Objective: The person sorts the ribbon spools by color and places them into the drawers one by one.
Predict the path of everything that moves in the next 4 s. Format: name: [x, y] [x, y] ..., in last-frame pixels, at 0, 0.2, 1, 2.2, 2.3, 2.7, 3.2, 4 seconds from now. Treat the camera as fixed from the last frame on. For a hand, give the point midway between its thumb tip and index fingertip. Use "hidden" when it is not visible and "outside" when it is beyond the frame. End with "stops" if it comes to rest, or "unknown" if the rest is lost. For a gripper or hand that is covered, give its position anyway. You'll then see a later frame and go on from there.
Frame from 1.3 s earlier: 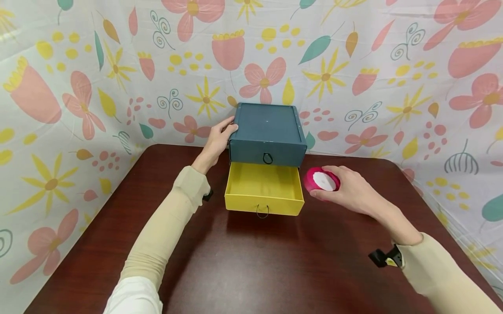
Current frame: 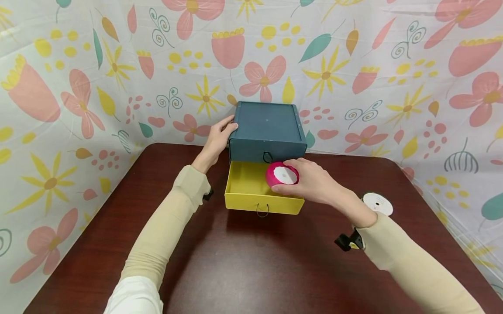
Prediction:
pink ribbon spool: [282, 175] [278, 176] [271, 181] stops
right hand: [286, 179] [283, 180] [278, 184] [272, 224] [271, 229] [265, 221] [267, 214] [269, 205]

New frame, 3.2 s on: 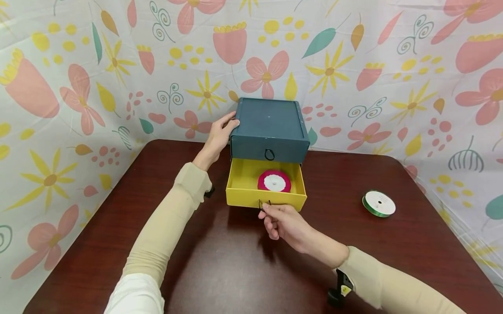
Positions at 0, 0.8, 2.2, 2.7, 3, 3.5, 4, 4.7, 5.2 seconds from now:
yellow drawer with black loop handle: [266, 188] [265, 183] [266, 176] [266, 175] [265, 173] stops
right hand: [269, 213] [271, 203] [270, 186] [270, 183] [270, 181] [269, 177] [276, 190] [269, 197] [269, 206]

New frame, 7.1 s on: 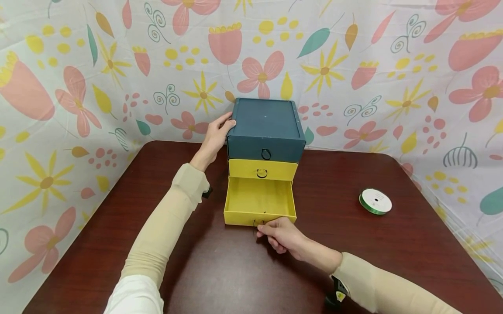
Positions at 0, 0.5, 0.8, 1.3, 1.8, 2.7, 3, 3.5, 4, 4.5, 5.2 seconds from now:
green ribbon spool: [376, 201] [376, 201] [376, 201] [376, 201] [376, 201] [376, 201] [373, 201] [371, 201] [357, 194] [340, 189] [304, 192]
right hand: [265, 234] [265, 240] [267, 246] [285, 233] [320, 193] [371, 188] [375, 195] [375, 194] [360, 187] [343, 184] [310, 191]

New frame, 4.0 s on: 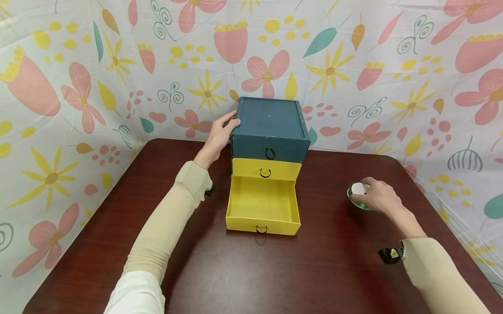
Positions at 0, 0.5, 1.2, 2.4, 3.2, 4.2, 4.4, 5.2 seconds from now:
green ribbon spool: [362, 195] [345, 190] [310, 193] [267, 200] stops
yellow drawer with black loop handle: [263, 208] [263, 208] [263, 208] [263, 208] [263, 208] [263, 208] [263, 206] [263, 196]
right hand: [364, 189] [347, 185] [313, 191] [269, 199] [270, 226] [265, 232] [265, 229] [265, 211]

